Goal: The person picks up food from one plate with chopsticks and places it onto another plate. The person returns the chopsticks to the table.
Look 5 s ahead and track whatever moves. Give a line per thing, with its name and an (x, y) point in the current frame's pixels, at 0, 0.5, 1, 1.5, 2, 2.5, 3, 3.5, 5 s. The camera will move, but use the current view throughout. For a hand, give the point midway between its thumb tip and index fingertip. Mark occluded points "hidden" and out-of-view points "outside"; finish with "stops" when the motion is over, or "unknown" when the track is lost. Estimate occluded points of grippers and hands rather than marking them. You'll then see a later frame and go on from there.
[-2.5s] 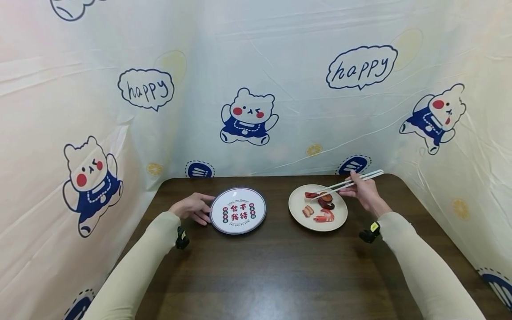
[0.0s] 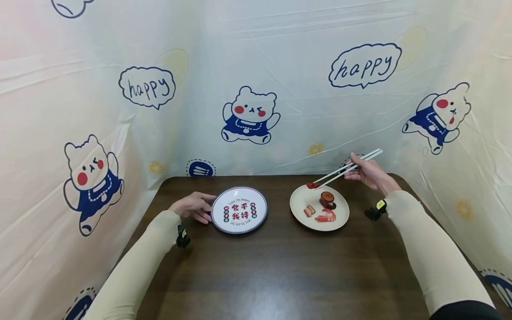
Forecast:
pair of white chopsticks: (348, 168) (348, 169) (344, 170) (339, 169) (333, 171) (326, 170) (320, 171) (315, 172) (296, 176)
dark red meat slice: (312, 186) (312, 185) (309, 186) (304, 186) (299, 189) (294, 188) (289, 189) (283, 190) (265, 194)
right hand: (343, 160) (343, 160) (339, 161) (334, 160) (327, 162) (322, 161) (315, 162) (310, 163) (292, 167)

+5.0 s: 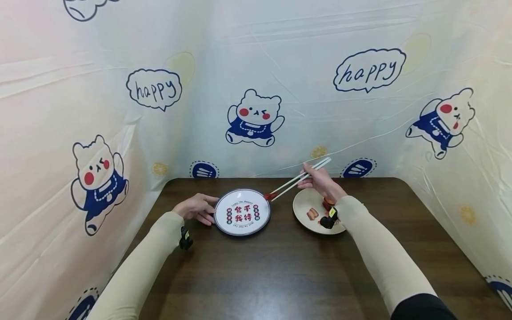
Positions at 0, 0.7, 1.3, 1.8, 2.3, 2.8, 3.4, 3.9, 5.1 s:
pair of white chopsticks: (300, 179) (293, 180) (288, 182) (285, 184) (280, 185) (275, 186) (269, 187) (267, 188) (265, 188)
dark red meat slice: (269, 196) (263, 199) (258, 201) (254, 203) (250, 203) (244, 204) (240, 205) (237, 205) (235, 205)
right hand: (296, 169) (287, 172) (282, 175) (279, 176) (273, 177) (268, 177) (262, 178) (260, 179) (257, 179)

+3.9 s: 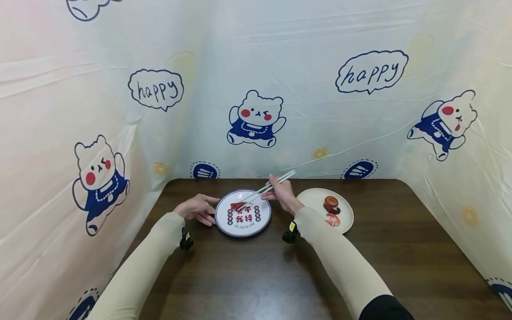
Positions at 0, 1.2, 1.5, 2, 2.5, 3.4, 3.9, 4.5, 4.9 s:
pair of white chopsticks: (268, 188) (266, 189) (266, 188) (266, 188) (268, 187) (272, 184) (276, 183) (284, 181) (294, 180)
right hand: (261, 180) (259, 180) (259, 180) (259, 179) (261, 178) (266, 175) (271, 174) (279, 172) (288, 171)

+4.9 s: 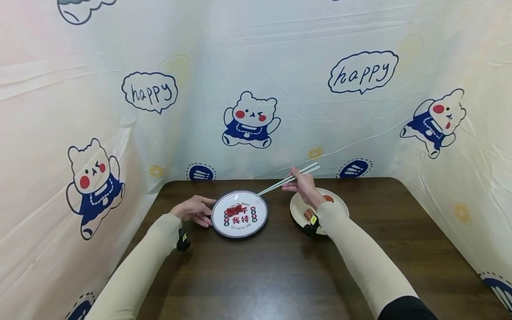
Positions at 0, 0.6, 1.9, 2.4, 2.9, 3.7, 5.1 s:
pair of white chopsticks: (289, 180) (294, 180) (311, 182) (316, 182) (324, 183) (331, 182) (341, 193)
right hand: (283, 171) (290, 172) (305, 174) (311, 174) (318, 175) (324, 175) (334, 182)

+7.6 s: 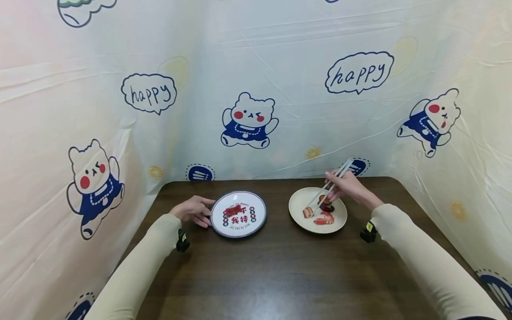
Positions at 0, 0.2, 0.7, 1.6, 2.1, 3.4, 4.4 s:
pair of white chopsticks: (330, 186) (328, 185) (325, 184) (322, 184) (325, 184) (336, 180) (339, 178)
striped pork belly piece: (308, 212) (308, 212) (307, 212) (308, 212) (308, 212) (305, 201) (309, 200)
right hand: (320, 179) (317, 179) (312, 179) (308, 181) (313, 179) (330, 172) (333, 170)

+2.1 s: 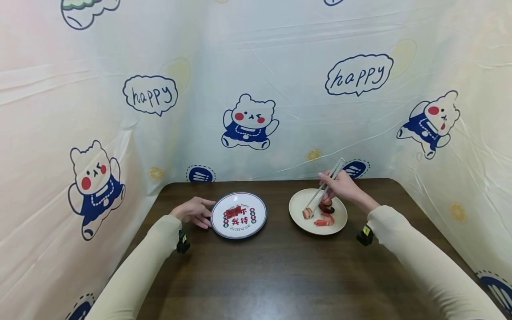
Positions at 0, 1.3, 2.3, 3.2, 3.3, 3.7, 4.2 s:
pair of white chopsticks: (326, 185) (337, 182) (339, 179) (339, 180) (338, 180) (335, 180) (328, 179)
striped pork belly piece: (308, 213) (305, 202) (309, 201) (309, 200) (308, 200) (304, 201) (299, 200)
right hand: (313, 180) (330, 174) (333, 172) (332, 171) (332, 172) (328, 172) (322, 171)

